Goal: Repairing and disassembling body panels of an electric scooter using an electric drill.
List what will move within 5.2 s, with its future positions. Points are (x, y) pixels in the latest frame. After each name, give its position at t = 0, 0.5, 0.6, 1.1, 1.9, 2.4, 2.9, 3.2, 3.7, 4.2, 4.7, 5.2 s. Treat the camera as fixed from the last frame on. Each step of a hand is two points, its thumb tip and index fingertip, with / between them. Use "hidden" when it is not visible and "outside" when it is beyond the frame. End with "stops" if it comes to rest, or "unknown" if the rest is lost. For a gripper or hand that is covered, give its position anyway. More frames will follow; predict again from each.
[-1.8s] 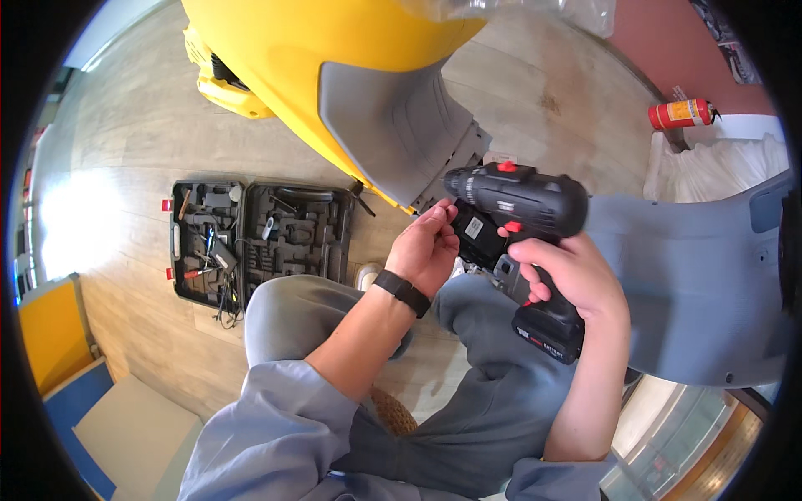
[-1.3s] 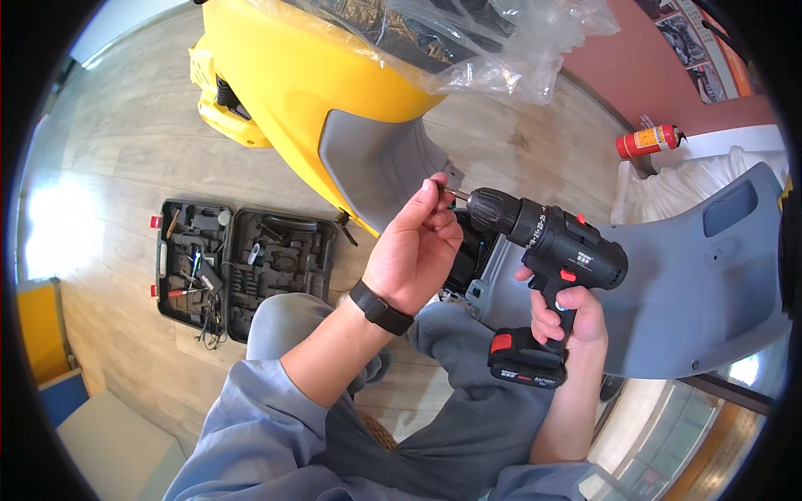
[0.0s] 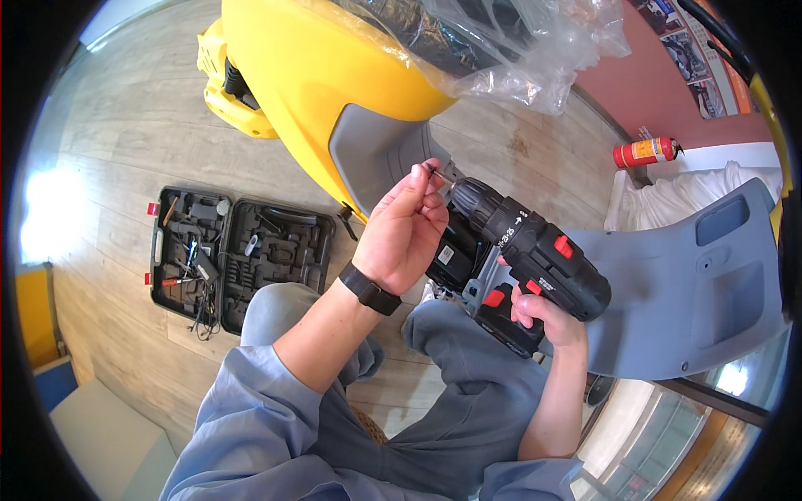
black cordless drill: (536, 257) (524, 259) (523, 260) (531, 261) (501, 253) (469, 248) (460, 240) (455, 236) (450, 229) (444, 230) (442, 219) (443, 215)
small black screw: (431, 169) (425, 172) (425, 172) (430, 169) (421, 202) (412, 232) (410, 236) (410, 235) (387, 237) stops
left hand: (414, 166)/(434, 164) (412, 168)/(427, 173) (411, 167)/(427, 174) (417, 167)/(437, 168) (413, 200)/(423, 203) (407, 232)/(416, 229) (411, 231)/(419, 232) (413, 232)/(419, 236) (462, 270)/(475, 270) (473, 285)/(484, 288) (482, 274)/(493, 276) (485, 270)/(492, 271)
right hand: (520, 298)/(517, 284) (510, 302)/(510, 284) (505, 303)/(509, 288) (511, 304)/(513, 289) (497, 288)/(488, 269) (471, 279)/(463, 267) (464, 271)/(465, 266) (458, 266)/(463, 264) (449, 257)/(450, 256) (445, 257)/(448, 257) (452, 247)/(457, 247) (454, 243)/(459, 242)

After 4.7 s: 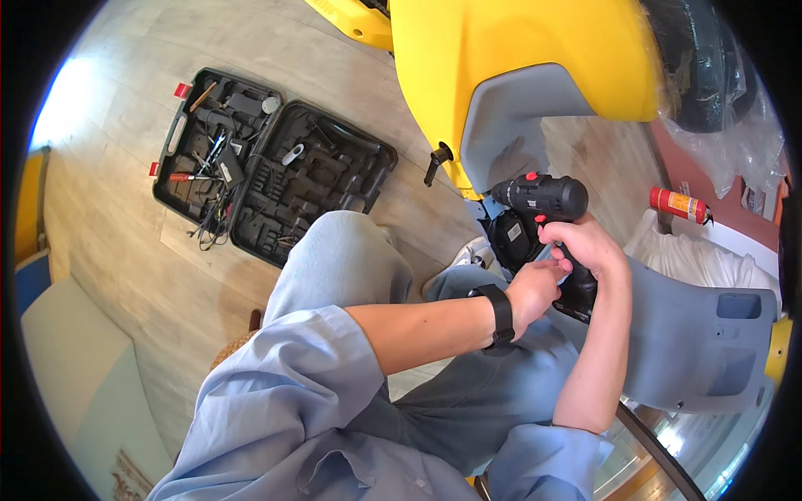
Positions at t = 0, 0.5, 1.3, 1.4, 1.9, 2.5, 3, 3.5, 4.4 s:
black cordless drill: (546, 204) (548, 200) (545, 200) (544, 200) (545, 199) (635, 220) (674, 294) (662, 300) (665, 316)
left hand: (563, 268)/(572, 274) (569, 267)/(576, 271) (568, 265)/(576, 270) (568, 264)/(576, 269) (568, 263)/(576, 268) (536, 280)/(550, 275) (539, 265)/(541, 272) (591, 215)/(588, 226) (635, 154)/(630, 158)
right hand: (549, 235)/(548, 235) (552, 232)/(551, 231) (550, 232)/(548, 230) (550, 233)/(549, 231) (550, 232)/(549, 231) (622, 248)/(610, 234) (668, 303)/(650, 277) (654, 298)/(648, 293) (652, 327)/(646, 299)

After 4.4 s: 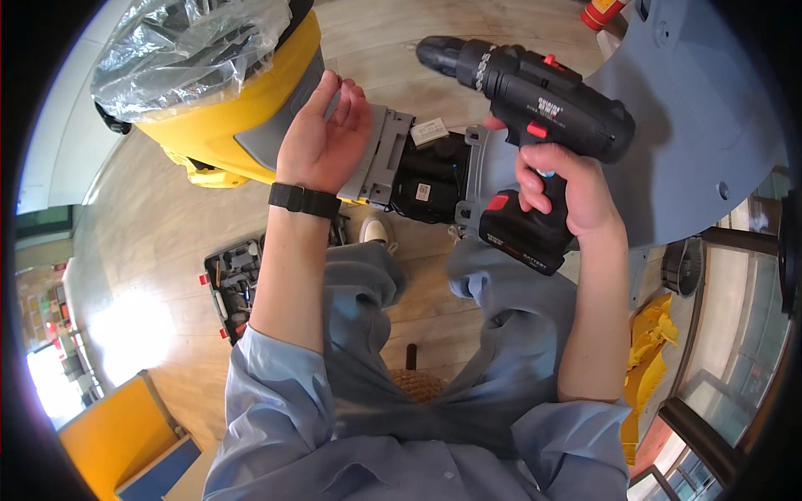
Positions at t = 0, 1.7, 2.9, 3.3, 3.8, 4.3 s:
black cordless drill: (545, 115) (495, 137) (501, 136) (496, 86) (435, 63) (425, 72)
small black screw: (338, 79) (350, 66) (357, 61) (385, 65) (381, 96) (381, 109)
left hand: (328, 80)/(338, 82) (332, 73)/(353, 67) (322, 74)/(352, 71) (481, 176)/(491, 188) (509, 185)/(520, 201) (518, 182)/(525, 201)
right hand: (531, 149)/(498, 132) (484, 187)/(478, 159) (481, 179)/(484, 170) (491, 115)/(477, 112) (435, 67)/(444, 74) (416, 78)/(426, 84)

